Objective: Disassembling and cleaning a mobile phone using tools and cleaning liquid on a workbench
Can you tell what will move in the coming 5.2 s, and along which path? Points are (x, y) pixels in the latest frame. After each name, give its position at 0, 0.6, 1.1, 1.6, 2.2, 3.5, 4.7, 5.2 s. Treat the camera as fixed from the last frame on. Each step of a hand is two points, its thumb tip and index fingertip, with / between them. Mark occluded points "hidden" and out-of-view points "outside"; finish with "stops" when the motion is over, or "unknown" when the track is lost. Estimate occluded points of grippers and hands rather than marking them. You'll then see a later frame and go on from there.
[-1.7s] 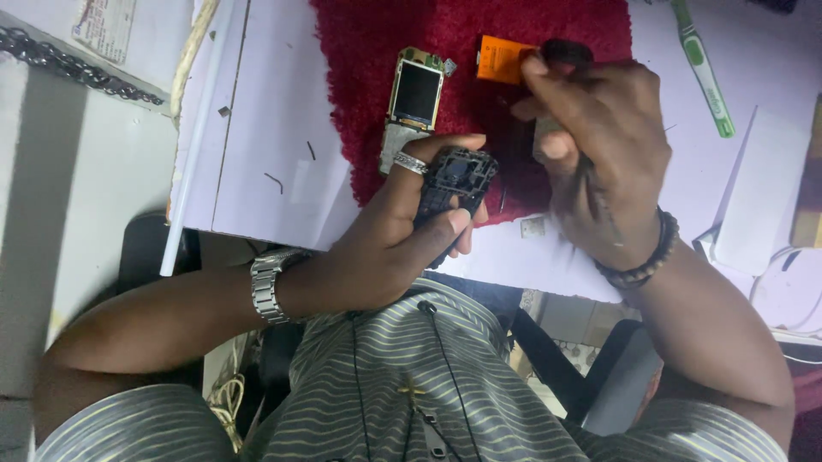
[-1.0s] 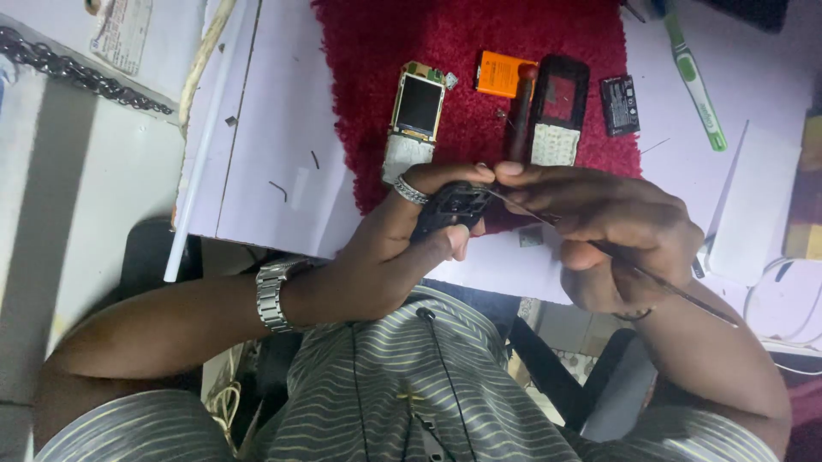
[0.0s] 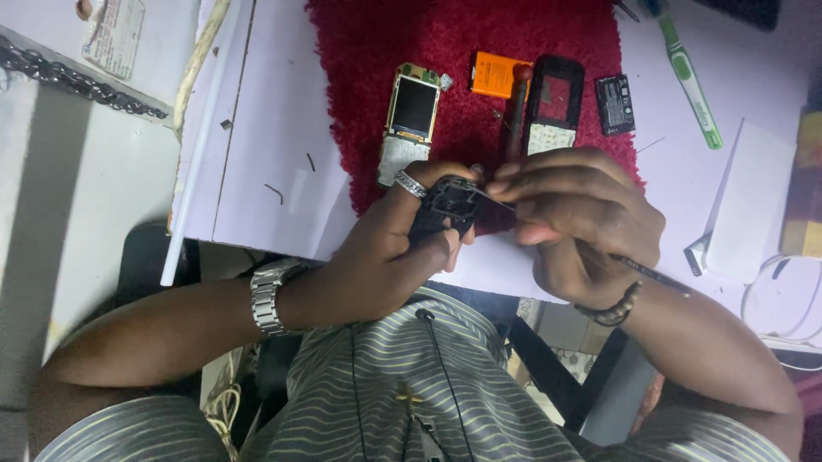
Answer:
black plastic phone back housing: (444, 212) (449, 215) (447, 219) (455, 224) (439, 197) (440, 190) (499, 414) (503, 414)
thin metal pry tool: (584, 241) (612, 186) (590, 246) (612, 185) (611, 152) hidden (596, 45) (596, 45)
left hand: (453, 237)/(474, 180) (456, 238)/(478, 181) (456, 242)/(478, 187) (459, 247)/(482, 192) (448, 218)/(454, 169) (451, 210)/(457, 150) outside/(548, 454) outside/(552, 445)
right hand: (524, 230)/(525, 217) (571, 198)/(561, 177) (545, 245)/(536, 223) (556, 195)/(555, 186) (575, 153)/(577, 142) (644, 66)/(668, 45) (477, 187)/(485, 158) (487, 166)/(487, 139)

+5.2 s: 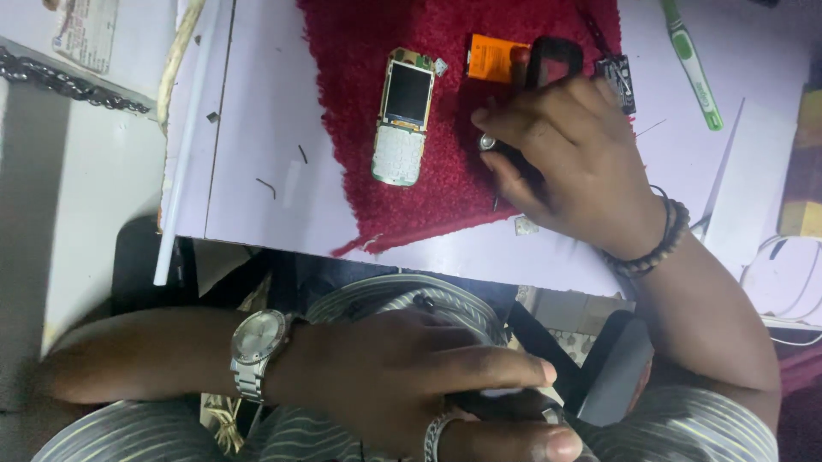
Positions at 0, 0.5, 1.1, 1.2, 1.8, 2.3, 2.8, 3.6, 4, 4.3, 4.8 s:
black plastic phone back housing: (503, 406) (502, 398) (456, 192) (452, 190) (456, 196) (458, 201) (444, 190) (437, 200) (438, 202) (447, 200) (452, 210)
small round silver speaker: (487, 141) (488, 135) (537, 133) (524, 144) (542, 117) (540, 116) (519, 142) (458, 194) (458, 210) (474, 213) hidden
left hand: outside/(553, 437) (503, 456)/(546, 420) (464, 219)/(472, 145) (462, 218)/(469, 143) (463, 224)/(473, 150) (461, 226)/(473, 153) (454, 219)/(455, 143) (452, 224)/(457, 145) (458, 225)/(460, 150) (460, 226)/(463, 152) (460, 234)/(468, 173)
right hand: (483, 153)/(483, 126) (484, 148)/(486, 123) (518, 146)/(552, 120) (508, 154)/(535, 131) (555, 127)/(532, 98) (544, 128)/(517, 107) (509, 161)/(521, 135) (455, 212)/(471, 177) (475, 202)/(470, 175) (471, 191)/(491, 135) (471, 207)/(458, 178)

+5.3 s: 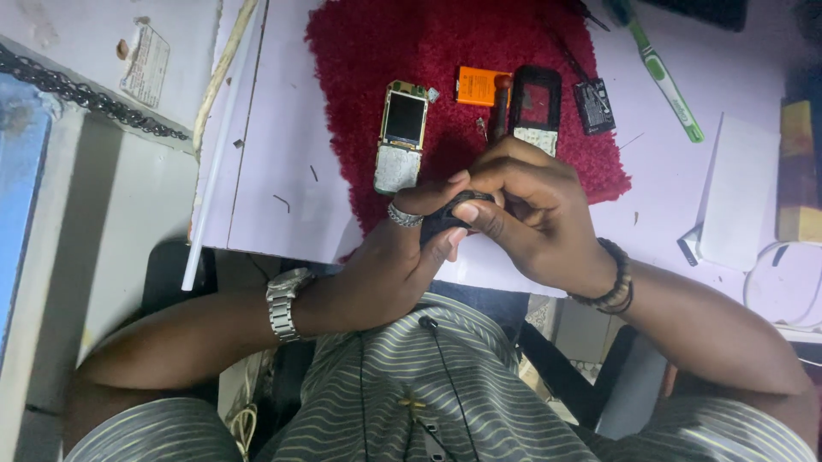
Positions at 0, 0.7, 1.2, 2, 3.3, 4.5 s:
black plastic phone back housing: (446, 216) (450, 209) (446, 217) (435, 234) (423, 244) (424, 247)
thin metal pry tool: (569, 56) (569, 56) (573, 65) (583, 86) (564, 240) (540, 214)
left hand: (456, 237)/(459, 176) (456, 230)/(463, 161) (453, 234)/(465, 189) (448, 220)/(466, 204) (435, 250)/(449, 235) (434, 255)/(439, 246)
right hand: (462, 205)/(451, 190) (457, 196)/(456, 190) (566, 66)/(594, 76) (572, 122)/(582, 119) (494, 241)/(518, 233) (484, 240)/(508, 222)

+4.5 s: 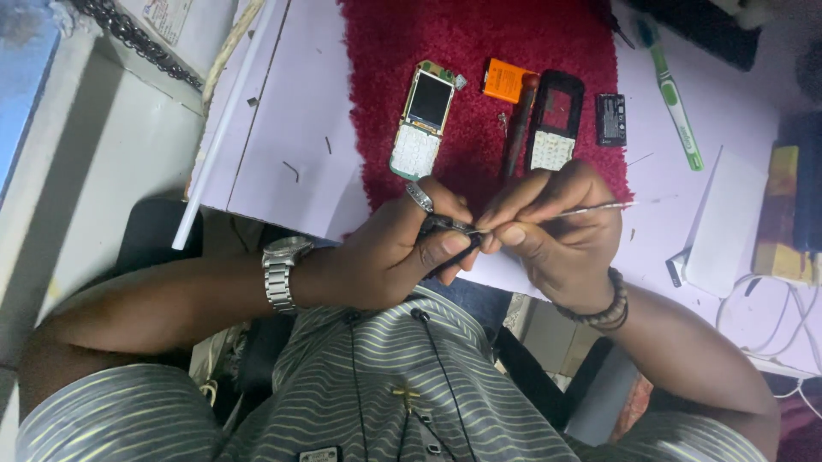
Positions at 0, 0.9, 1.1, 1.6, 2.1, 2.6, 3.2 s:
black plastic phone back housing: (446, 234) (444, 228) (444, 228) (448, 226) (448, 207) stops
thin metal pry tool: (565, 214) (555, 256) (563, 272) (580, 249) (550, 254) (528, 270) (677, 179)
left hand: (456, 242)/(459, 234) (459, 224)/(474, 210) (462, 218)/(468, 203) (465, 221)/(474, 199) (465, 207)/(473, 182) (460, 213)/(472, 185) (471, 207)/(472, 195)
right hand: (506, 234)/(533, 218) (514, 247)/(516, 235) (496, 239)/(504, 237) (509, 228)/(500, 218) (500, 226)/(523, 214) (483, 234)/(494, 233) (630, 144)/(642, 127)

